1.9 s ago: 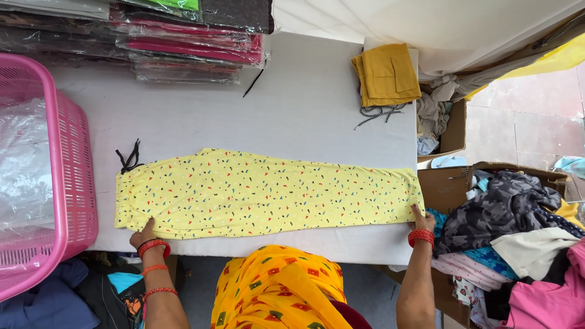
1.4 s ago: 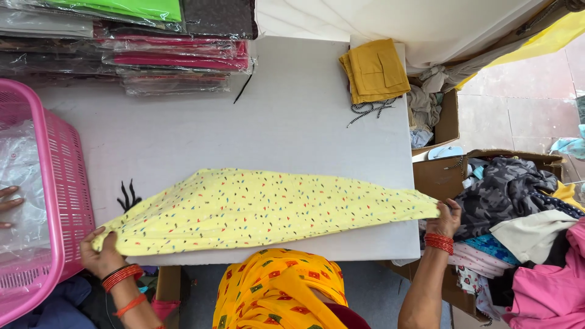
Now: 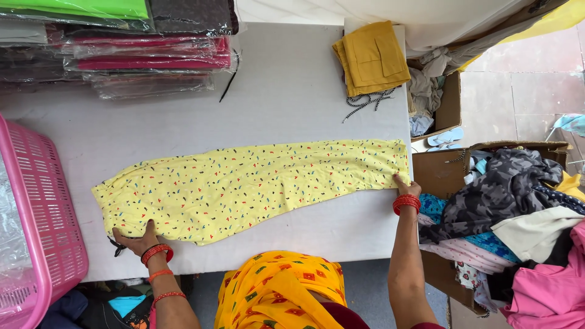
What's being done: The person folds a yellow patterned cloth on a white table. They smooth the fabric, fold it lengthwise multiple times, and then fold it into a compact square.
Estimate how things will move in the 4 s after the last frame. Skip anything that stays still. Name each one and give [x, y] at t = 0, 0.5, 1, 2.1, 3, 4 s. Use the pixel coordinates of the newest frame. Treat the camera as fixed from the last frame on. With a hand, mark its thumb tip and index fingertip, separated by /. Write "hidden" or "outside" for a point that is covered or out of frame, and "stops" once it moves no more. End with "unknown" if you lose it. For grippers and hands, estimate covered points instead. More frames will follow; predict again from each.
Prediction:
yellow patterned pants: [249, 186] [254, 198] [246, 204] [253, 202] [249, 198] [242, 204]
left hand: [152, 222]/[112, 227] [149, 246]/[136, 229] [167, 223]/[139, 213] [186, 181]/[189, 174] [225, 185]/[210, 167] [322, 219]/[328, 200]
right hand: [394, 174]/[404, 180] [407, 179]/[422, 180] [396, 164]/[398, 155] [397, 149]/[399, 148] [357, 195]/[360, 186] [374, 133]/[384, 115]

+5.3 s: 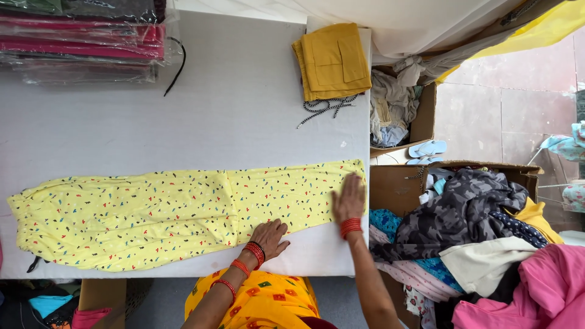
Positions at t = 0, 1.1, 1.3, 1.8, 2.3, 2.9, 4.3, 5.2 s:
yellow patterned pants: [190, 214] [196, 210] [196, 209] [191, 210] [194, 213] [156, 215] [93, 216] [186, 209]
left hand: [287, 243]/[281, 232] [193, 216]/[192, 194] [155, 233]/[148, 209] [110, 250]/[65, 246] [199, 242]/[196, 219] [98, 229]/[78, 211] [44, 282]/[16, 269] [204, 220]/[193, 199]
right hand: [330, 191]/[348, 173] [275, 194]/[281, 168] [234, 214]/[224, 196] [210, 239]/[198, 218] [160, 168]/[156, 143] [155, 229]/[138, 211] [81, 230]/[65, 203] [204, 231]/[209, 204]

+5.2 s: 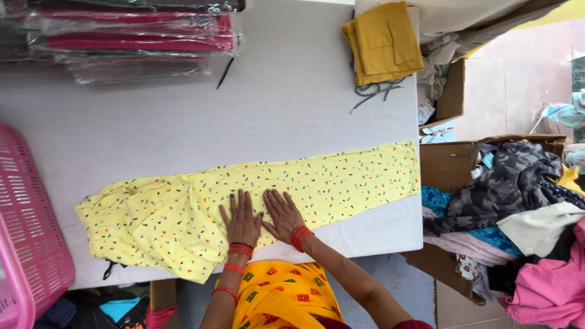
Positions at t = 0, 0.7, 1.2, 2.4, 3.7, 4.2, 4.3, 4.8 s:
yellow patterned pants: [247, 206] [247, 206] [247, 206] [247, 206] [241, 206] [246, 207] [248, 206] [253, 191]
left hand: [260, 211]/[249, 191] [290, 187]/[277, 168] [262, 156]/[252, 138] [154, 244]/[134, 251] [169, 217]/[157, 208] [276, 227]/[274, 218] [284, 233]/[291, 221] [196, 228]/[188, 217]
right hand: [264, 221]/[265, 195] [306, 194]/[308, 170] [395, 133]/[413, 118] [404, 177]/[419, 171] [222, 234]/[215, 230] [261, 224]/[261, 213] [296, 207]/[292, 203] [380, 169]/[378, 168]

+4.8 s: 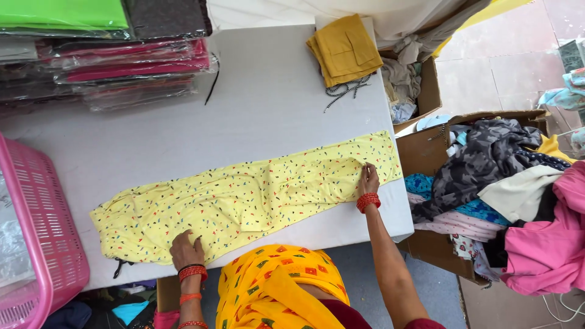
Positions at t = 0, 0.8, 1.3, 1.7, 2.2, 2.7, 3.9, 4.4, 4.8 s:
left hand: [198, 237]/[190, 227] [209, 263]/[184, 261] [203, 263]/[201, 258] [201, 279]/[204, 266] [200, 277]/[203, 266] [203, 275]/[206, 265] [219, 177]/[217, 177] [256, 185]/[243, 173] [269, 198]/[255, 180]
right hand: [366, 166]/[363, 165] [376, 157]/[388, 150] [385, 160]/[394, 149] [392, 162]/[399, 154] [394, 169]/[402, 157] [397, 174]/[405, 166] [383, 142]/[384, 142] [330, 162]/[339, 145] [354, 150]/[363, 132]

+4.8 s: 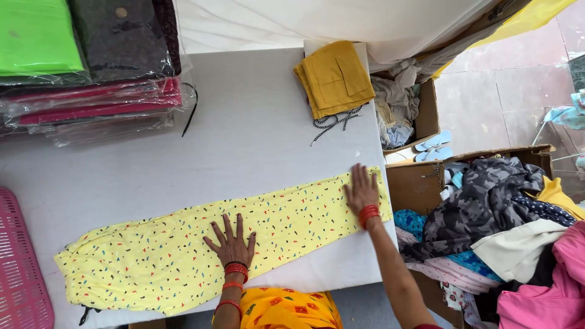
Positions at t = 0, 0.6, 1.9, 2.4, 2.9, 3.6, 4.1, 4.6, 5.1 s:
left hand: [253, 233]/[239, 214] [252, 233]/[237, 213] [200, 250]/[192, 230] [136, 227]/[133, 220] [136, 222]/[134, 221] [160, 272]/[131, 259] [137, 261]/[114, 252] [123, 224]/[116, 209] [197, 251]/[180, 231]
right hand: [345, 183]/[354, 164] [335, 176]/[356, 162] [332, 212]/[353, 196] [326, 218]/[347, 208] [324, 223]/[345, 211] [175, 276]/[165, 254] [160, 216]/[161, 192] [188, 326]/[167, 316] [208, 271]/[213, 240]

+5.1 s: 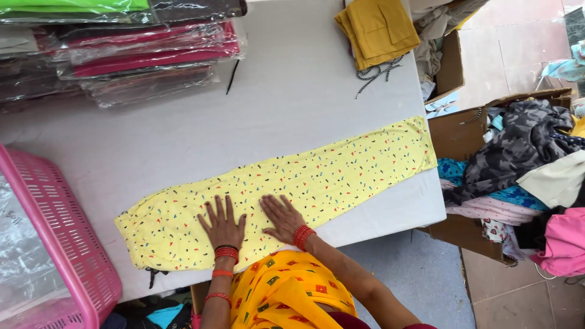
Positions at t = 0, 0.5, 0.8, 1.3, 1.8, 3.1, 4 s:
yellow patterned pants: [279, 203] [279, 203] [279, 203] [279, 203] [290, 197] [281, 165] [288, 186]
left hand: [245, 214]/[226, 196] [227, 201]/[207, 183] [291, 187]/[276, 169] [195, 188]/[180, 174] [164, 216]/[153, 201] [150, 244]/[155, 235] [239, 199]/[228, 184]
right hand: [260, 231]/[260, 202] [405, 152]/[427, 142] [305, 187]/[304, 162] [400, 125]/[405, 107] [404, 139]/[403, 124] [427, 146]/[429, 138] [353, 174]/[357, 154]

